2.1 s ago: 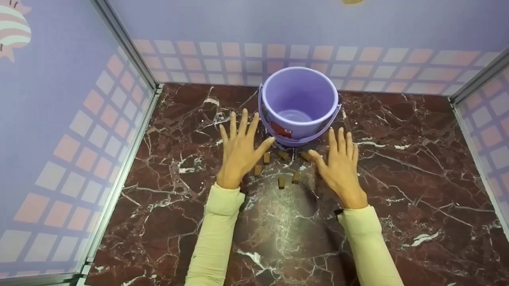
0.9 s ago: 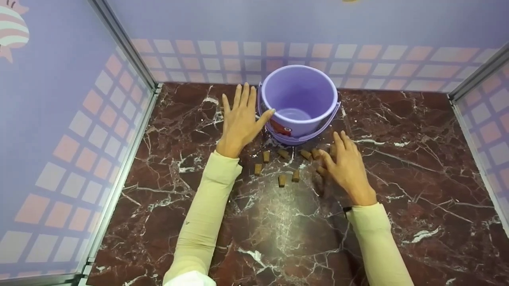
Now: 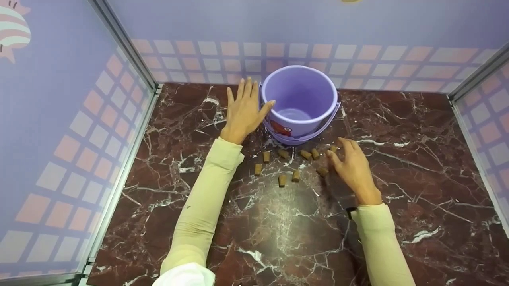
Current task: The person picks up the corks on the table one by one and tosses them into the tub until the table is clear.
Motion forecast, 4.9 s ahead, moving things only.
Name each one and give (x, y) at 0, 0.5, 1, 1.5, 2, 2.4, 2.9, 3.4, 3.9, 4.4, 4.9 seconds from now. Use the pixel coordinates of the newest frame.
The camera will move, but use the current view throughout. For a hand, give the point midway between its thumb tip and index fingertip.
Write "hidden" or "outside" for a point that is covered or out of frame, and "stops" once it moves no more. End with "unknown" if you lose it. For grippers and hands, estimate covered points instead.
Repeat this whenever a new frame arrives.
right hand: (330, 142) (330, 144) (329, 151) (327, 155) (325, 156) (324, 156) (320, 159) (327, 156) (334, 155) (343, 160) (343, 163)

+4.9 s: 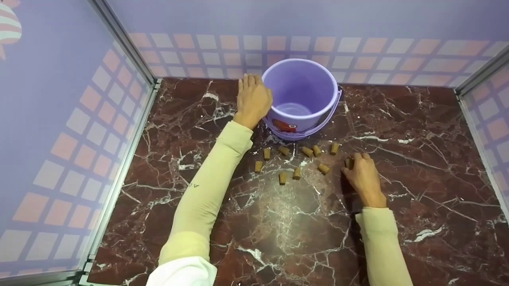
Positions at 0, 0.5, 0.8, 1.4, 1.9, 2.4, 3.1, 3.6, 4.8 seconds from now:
small brown cork: (348, 163) (346, 163) (345, 164) (347, 163) (347, 158) (346, 153) (347, 146) (349, 138) (347, 135)
right hand: (345, 160) (346, 161) (343, 160) (343, 160) (345, 155) (344, 151) (345, 145) (347, 137) (344, 133)

